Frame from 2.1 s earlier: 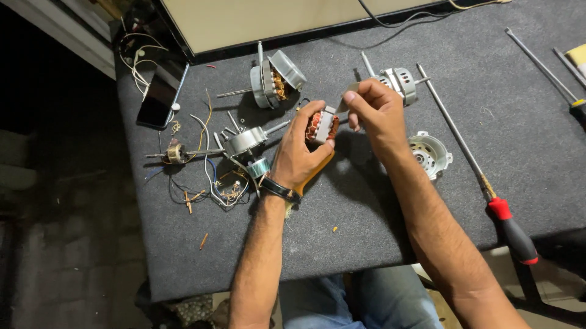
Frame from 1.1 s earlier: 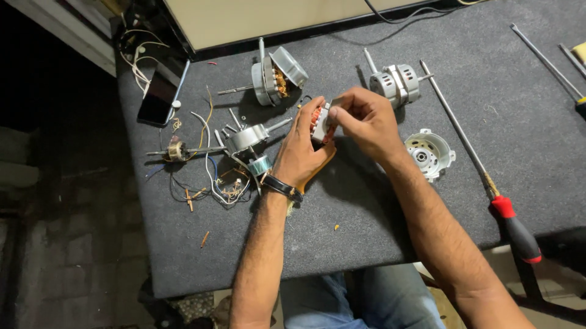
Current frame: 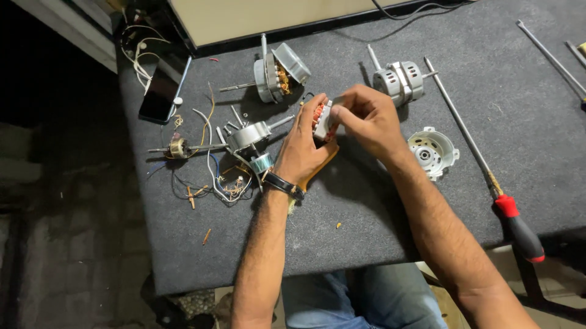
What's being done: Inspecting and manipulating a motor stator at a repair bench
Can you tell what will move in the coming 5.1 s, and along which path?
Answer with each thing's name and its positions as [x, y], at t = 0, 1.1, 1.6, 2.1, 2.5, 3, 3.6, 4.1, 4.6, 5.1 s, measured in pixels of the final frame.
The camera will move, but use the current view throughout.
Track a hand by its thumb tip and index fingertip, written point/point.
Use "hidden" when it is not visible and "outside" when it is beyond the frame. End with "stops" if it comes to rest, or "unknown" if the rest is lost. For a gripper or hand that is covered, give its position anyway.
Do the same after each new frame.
right hand: [330, 108]/[334, 110] [334, 105]/[338, 106] [332, 105]/[337, 108] [328, 110]/[335, 114] [330, 108]/[333, 110] [332, 108]/[339, 113] [322, 118]/[327, 120] [322, 116]/[326, 117] [325, 110]/[331, 114] [332, 106]/[336, 110]

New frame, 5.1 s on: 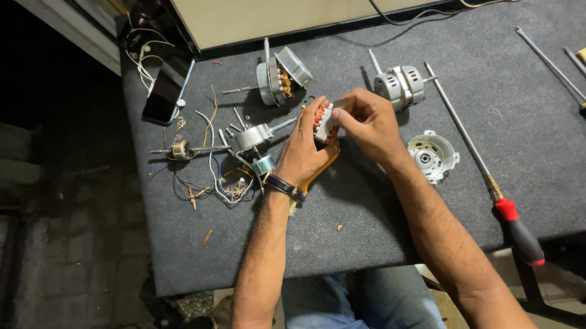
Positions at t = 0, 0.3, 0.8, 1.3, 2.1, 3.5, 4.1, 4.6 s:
small piece of gray sandpaper: [338, 107] [336, 108] [340, 105] [337, 107] [337, 108] [331, 114] [329, 116] [328, 117]
right hand: [333, 109]/[337, 113] [331, 109]/[334, 111] [333, 108]/[339, 114] [332, 109]/[339, 116] [333, 111]/[338, 118] [326, 117]/[333, 122] [324, 120]/[328, 123] [323, 122]/[329, 125]

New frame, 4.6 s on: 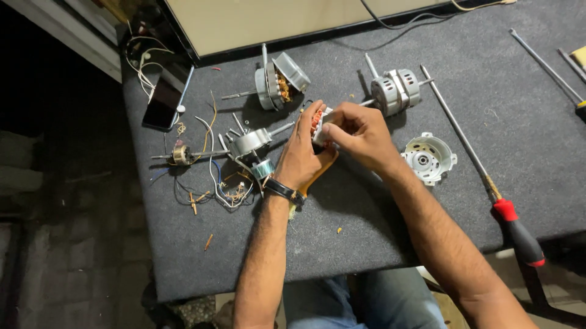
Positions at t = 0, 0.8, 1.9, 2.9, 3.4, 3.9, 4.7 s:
small piece of gray sandpaper: [326, 122] [325, 121] [350, 101] [342, 106] [347, 101] [340, 106] [332, 113]
left hand: [336, 153]/[323, 101] [337, 152]/[323, 102] [331, 135]/[326, 105] [313, 120]/[324, 109] stops
right hand: [321, 126]/[327, 129] [321, 125]/[330, 131] [347, 97]/[352, 100] [340, 103]/[344, 106] [348, 94]/[352, 99] [340, 104]/[343, 107] [330, 114]/[336, 119]

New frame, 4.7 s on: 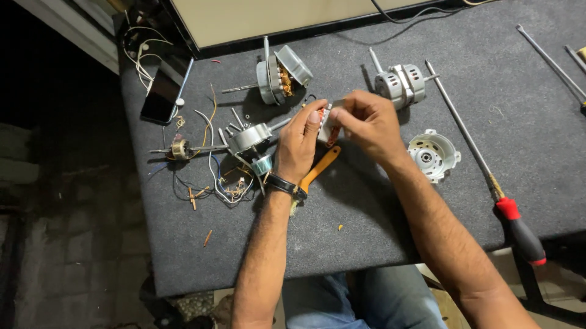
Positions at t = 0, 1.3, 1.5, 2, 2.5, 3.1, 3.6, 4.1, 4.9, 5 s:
right hand: [333, 109]/[339, 115] [329, 116]/[333, 121] [331, 113]/[336, 118] [328, 115]/[334, 122] [332, 113]/[338, 120] [328, 116]/[333, 123] [328, 118]/[336, 126] [326, 119]/[332, 126] [324, 120]/[332, 128] [327, 112]/[334, 119]

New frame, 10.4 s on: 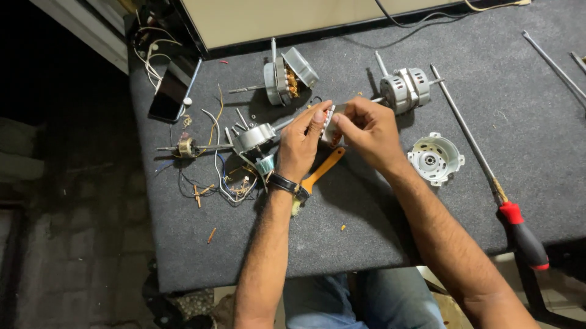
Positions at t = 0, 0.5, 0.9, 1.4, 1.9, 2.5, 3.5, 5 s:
small piece of gray sandpaper: [338, 111] [340, 112] [341, 109] [367, 95] [377, 90] [358, 99] [337, 115] [336, 114]
left hand: [321, 113]/[331, 102] [321, 114]/[330, 103] [321, 113]/[331, 103] [329, 124]/[330, 102] [338, 159]/[336, 106] [348, 151]/[326, 102] stops
right hand: [335, 114]/[342, 124] [336, 115]/[345, 124] [337, 112]/[345, 122] [366, 92]/[370, 102] [375, 84]/[378, 90] [356, 94]/[359, 98] [332, 121]/[339, 123] [329, 119]/[338, 126]

